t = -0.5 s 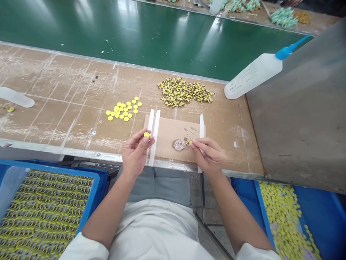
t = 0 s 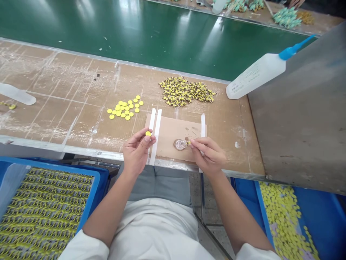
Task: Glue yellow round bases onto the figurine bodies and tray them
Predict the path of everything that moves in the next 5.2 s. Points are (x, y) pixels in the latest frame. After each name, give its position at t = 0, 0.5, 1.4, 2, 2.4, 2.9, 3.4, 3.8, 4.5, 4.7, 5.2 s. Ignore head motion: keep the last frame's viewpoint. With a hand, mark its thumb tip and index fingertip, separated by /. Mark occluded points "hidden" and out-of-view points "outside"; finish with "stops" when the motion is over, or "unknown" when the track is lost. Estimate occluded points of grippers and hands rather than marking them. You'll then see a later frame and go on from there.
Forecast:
yellow round base: (148, 134) (148, 136) (173, 157) (172, 159) (172, 159) (172, 160) (170, 161) (172, 163) (173, 169) (175, 177) (175, 176)
yellow and black figurine body: (188, 143) (195, 141) (185, 158) (179, 158) (178, 159) (177, 160) (174, 159) (173, 159) (175, 165) (176, 172) (175, 171)
left hand: (149, 137)/(147, 129) (150, 139)/(146, 131) (169, 156)/(176, 152) (169, 158)/(176, 152) (170, 159)/(176, 153) (170, 158)/(175, 153) (169, 158)/(173, 153) (170, 159)/(174, 157) (173, 165)/(178, 163) (176, 171)/(179, 171) (175, 170)/(175, 168)
right hand: (193, 145)/(191, 142) (198, 143)/(201, 137) (188, 159)/(190, 157) (183, 159)/(183, 157) (182, 159)/(183, 158) (182, 162)/(182, 161) (179, 161)/(177, 158) (178, 161)/(178, 158) (178, 166)/(180, 164) (180, 173)/(183, 169) (180, 171)/(179, 165)

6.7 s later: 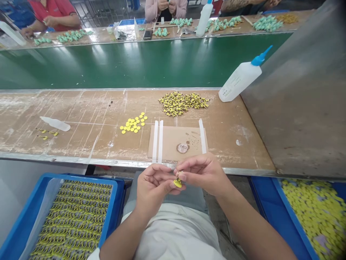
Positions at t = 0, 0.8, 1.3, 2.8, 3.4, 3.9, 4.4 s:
yellow round base: (177, 184) (176, 189) (180, 192) (229, 230) (208, 169) (160, 205) outside
yellow and black figurine body: (178, 178) (175, 178) (181, 183) (234, 220) (209, 162) (160, 198) outside
left hand: (177, 182)/(171, 172) (169, 187)/(153, 162) (173, 190)/(153, 159) (209, 209)/(209, 176) (190, 168)/(184, 137) (158, 214)/(116, 192) outside
right hand: (179, 176)/(177, 171) (177, 182)/(177, 172) (185, 194)/(187, 195) (243, 240)/(225, 224) (218, 153)/(198, 156) (157, 199)/(159, 194) outside

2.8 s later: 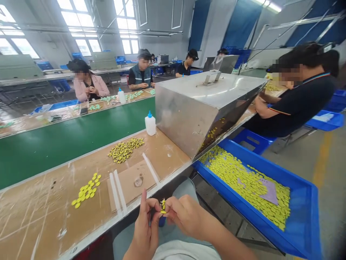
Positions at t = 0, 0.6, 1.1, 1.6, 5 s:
yellow round base: (163, 212) (143, 186) (118, 232) outside hidden
yellow and black figurine body: (163, 204) (143, 181) (117, 227) outside hidden
left hand: (153, 210)/(142, 189) (136, 193)/(123, 175) (119, 241)/(77, 249) outside unknown
right hand: (167, 211)/(165, 213) (142, 173)/(139, 182) (112, 226)/(119, 229) outside outside/(89, 252)

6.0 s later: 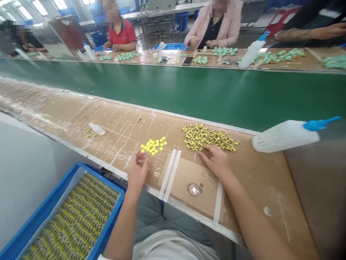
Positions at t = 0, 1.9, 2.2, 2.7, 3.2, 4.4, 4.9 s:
yellow round base: hidden (132, 206) outside hidden hidden (162, 191) (166, 181)
yellow and black figurine body: hidden (206, 154) (212, 157) (214, 168) hidden (212, 179) (195, 195)
left hand: (148, 158)/(143, 149) (125, 208)/(129, 199) outside/(175, 259) unknown
right hand: (202, 151)/(204, 149) (201, 157)/(207, 152) (214, 158)/(213, 151) (213, 170)/(216, 164) (211, 170)/(214, 169) (212, 183)/(212, 177) (199, 198)/(198, 197)

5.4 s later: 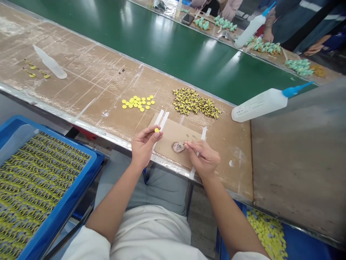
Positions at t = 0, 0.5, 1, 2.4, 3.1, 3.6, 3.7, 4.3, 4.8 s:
yellow round base: (157, 130) (156, 129) (156, 130) (175, 163) (173, 165) (169, 172) (169, 173) (167, 204) (170, 221)
yellow and black figurine body: (184, 144) (188, 143) (185, 144) (180, 164) (176, 164) (172, 170) (172, 171) (169, 198) (170, 210)
left hand: (160, 133)/(156, 126) (159, 133)/(156, 126) (158, 133)/(155, 126) (173, 165)/(176, 155) (174, 168)/(174, 158) (171, 174)/(171, 163) (171, 175)/(170, 164) (173, 215)/(159, 181) (173, 223)/(140, 202)
right hand: (187, 146)/(187, 145) (191, 146)/(192, 145) (188, 147)/(188, 146) (186, 165)/(191, 164) (181, 166)/(185, 167) (177, 172)/(181, 170) (177, 173)/(182, 171) (174, 200)/(178, 190) (173, 211)/(174, 197)

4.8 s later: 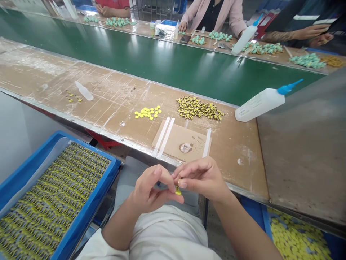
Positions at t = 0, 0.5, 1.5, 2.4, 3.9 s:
yellow round base: (178, 192) (177, 192) (178, 188) (180, 189) (180, 201)
yellow and black figurine body: (177, 186) (176, 183) (177, 179) (181, 180) (181, 195)
left hand: (182, 201)/(156, 170) (180, 202)/(145, 155) (180, 199)/(150, 156) (179, 196)/(157, 157) (176, 205)/(154, 165)
right hand: (180, 187)/(181, 178) (177, 186)/(178, 174) (184, 187)/(184, 190) (190, 187)/(189, 195) (179, 199)/(180, 188)

